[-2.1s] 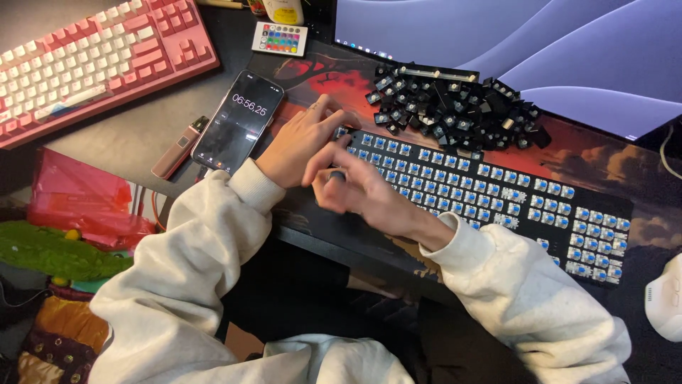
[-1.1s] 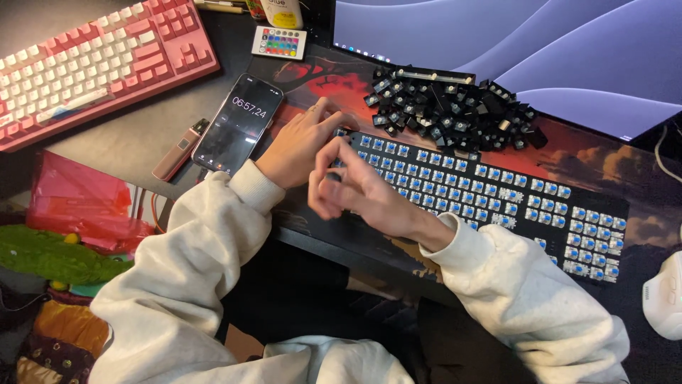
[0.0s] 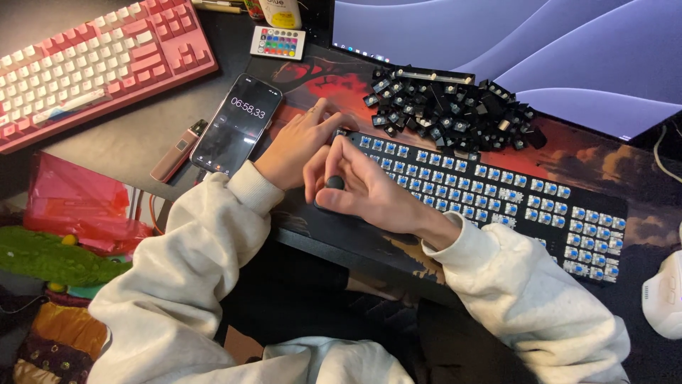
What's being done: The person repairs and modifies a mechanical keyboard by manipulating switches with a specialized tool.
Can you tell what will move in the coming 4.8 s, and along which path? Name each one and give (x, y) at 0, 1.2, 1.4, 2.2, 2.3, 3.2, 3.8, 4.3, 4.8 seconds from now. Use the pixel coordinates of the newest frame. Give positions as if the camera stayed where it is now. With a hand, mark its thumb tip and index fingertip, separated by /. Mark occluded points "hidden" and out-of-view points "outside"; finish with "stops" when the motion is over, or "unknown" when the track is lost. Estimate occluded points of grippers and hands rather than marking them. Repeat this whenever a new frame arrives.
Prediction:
black-handled screwdriver: (335, 183) (334, 183) (344, 169) (335, 182) (338, 176) (338, 185) (337, 181) (345, 181) (338, 187)
left hand: (336, 160)/(350, 127) (343, 149)/(352, 122) (343, 152)/(352, 123) (347, 144)/(351, 124) stops
right hand: (323, 189)/(330, 178) (321, 178)/(324, 185) (336, 171)/(321, 188) (337, 159)/(321, 195) (330, 173)/(326, 187) (331, 182)/(322, 195) (344, 161)/(328, 196) (354, 154)/(336, 204) (342, 170)/(325, 204)

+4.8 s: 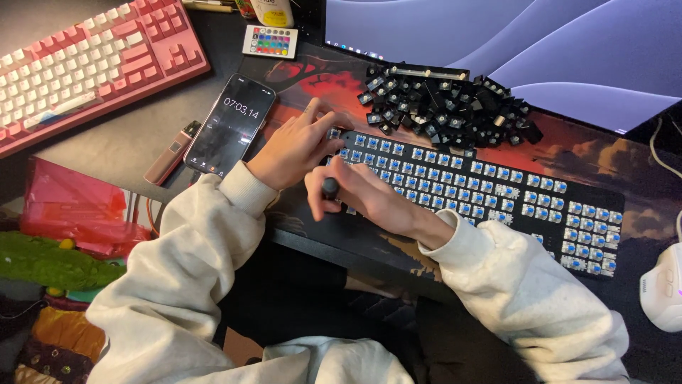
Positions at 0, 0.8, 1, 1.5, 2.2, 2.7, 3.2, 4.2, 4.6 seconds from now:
black-handled screwdriver: (330, 188) (337, 187) (333, 180) (333, 176) (359, 126) (336, 118) (326, 116) (328, 116) (326, 136)
left hand: (341, 148)/(346, 125) (335, 161)/(347, 127) (336, 152)/(344, 123) (331, 161)/(346, 124) (330, 146)/(332, 131) (311, 118)/(320, 105) (317, 139)/(326, 95) (324, 143)/(329, 120) (319, 147)/(328, 118)
right hand: (334, 171)/(317, 206) (320, 195)/(319, 183) (338, 171)/(311, 193) (341, 156)/(321, 187) (372, 92)/(356, 129) (342, 85)/(331, 121) (320, 109)/(313, 124) (322, 111)/(316, 116) (324, 107)/(317, 124)

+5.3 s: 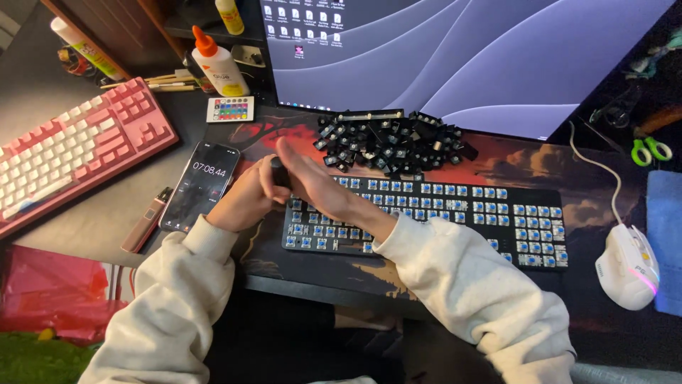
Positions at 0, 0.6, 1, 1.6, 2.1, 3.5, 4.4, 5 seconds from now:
black-handled screwdriver: (280, 174) (279, 166) (273, 171) (286, 168) (277, 170) (273, 175) (301, 152) (301, 156)
left hand: (288, 195)/(289, 155) (280, 191)/(289, 166) (283, 193)/(289, 158) (286, 194)/(298, 160) (287, 191)/(293, 158) (282, 193)/(290, 154) (295, 188)/(300, 173) (294, 188)/(302, 172)
right hand: (282, 149)/(272, 184) (269, 155)/(269, 177) (268, 163)/(265, 179) (267, 169)/(268, 175) (265, 170)/(269, 170) (262, 168)/(265, 176) (307, 125)/(297, 157) (304, 124)/(293, 157)

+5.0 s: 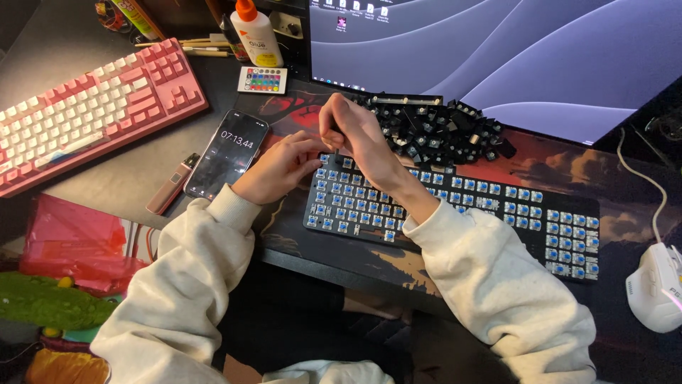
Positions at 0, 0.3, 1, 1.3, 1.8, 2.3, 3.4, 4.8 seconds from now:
right hand: (344, 97)/(326, 132) (338, 100)/(329, 117) (337, 106)/(326, 120) (329, 109)/(319, 121) (326, 110)/(323, 115) (330, 104)/(322, 110) (327, 110)/(319, 120) (326, 113)/(325, 120)

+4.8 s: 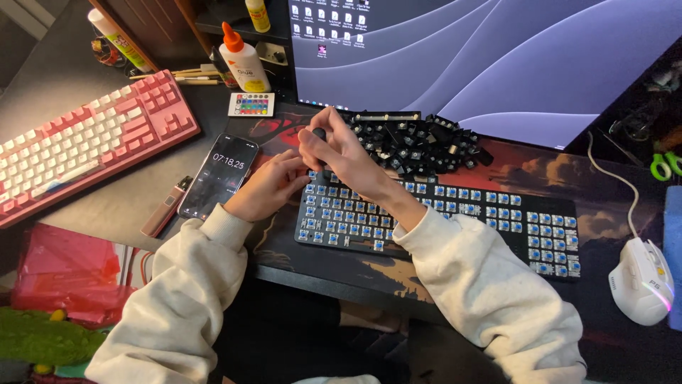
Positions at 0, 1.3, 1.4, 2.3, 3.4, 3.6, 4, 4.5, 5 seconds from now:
black-handled screwdriver: (320, 144) (390, 137) (405, 140) (386, 160) (392, 156) (395, 149) (472, 173) (502, 187) (467, 201)
left hand: (308, 183)/(314, 170) (308, 182)/(317, 167) (309, 182)/(318, 167) (309, 181)/(320, 165) (310, 183)/(322, 166) (311, 183)/(323, 165) (314, 181)/(325, 166) (359, 244)/(365, 163) (353, 252)/(364, 164)
right hand: (309, 132)/(310, 138) (408, 108)/(386, 134) (423, 112)/(402, 139) (402, 128)/(385, 148) (398, 136)/(388, 150) (415, 127)/(387, 154) (503, 155)/(458, 189) (540, 170)/(490, 203) (500, 187)/(456, 215)

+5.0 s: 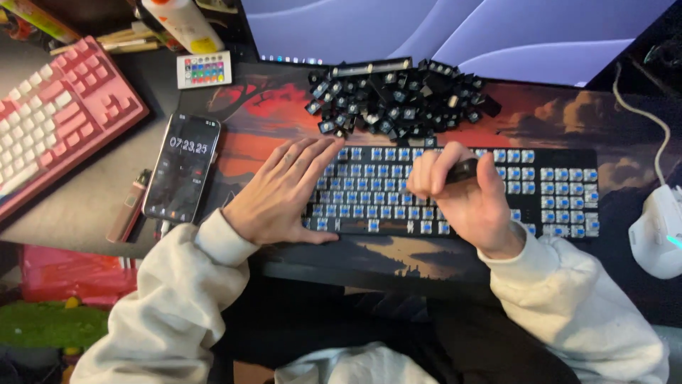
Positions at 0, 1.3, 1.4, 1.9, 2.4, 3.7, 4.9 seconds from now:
black-handled screwdriver: (456, 173) (422, 158) (411, 171) (409, 174) (408, 167) (400, 173) (400, 175)
left hand: (336, 237)/(335, 138) (334, 247)/(337, 155) (333, 247)/(337, 155) (331, 246)/(335, 160) stops
right hand: (494, 154)/(445, 188) (444, 129)/(411, 175) (433, 144)/(411, 166) (415, 160)/(402, 166) (418, 147)/(404, 159) (419, 149)/(388, 175) (416, 148)/(396, 175)

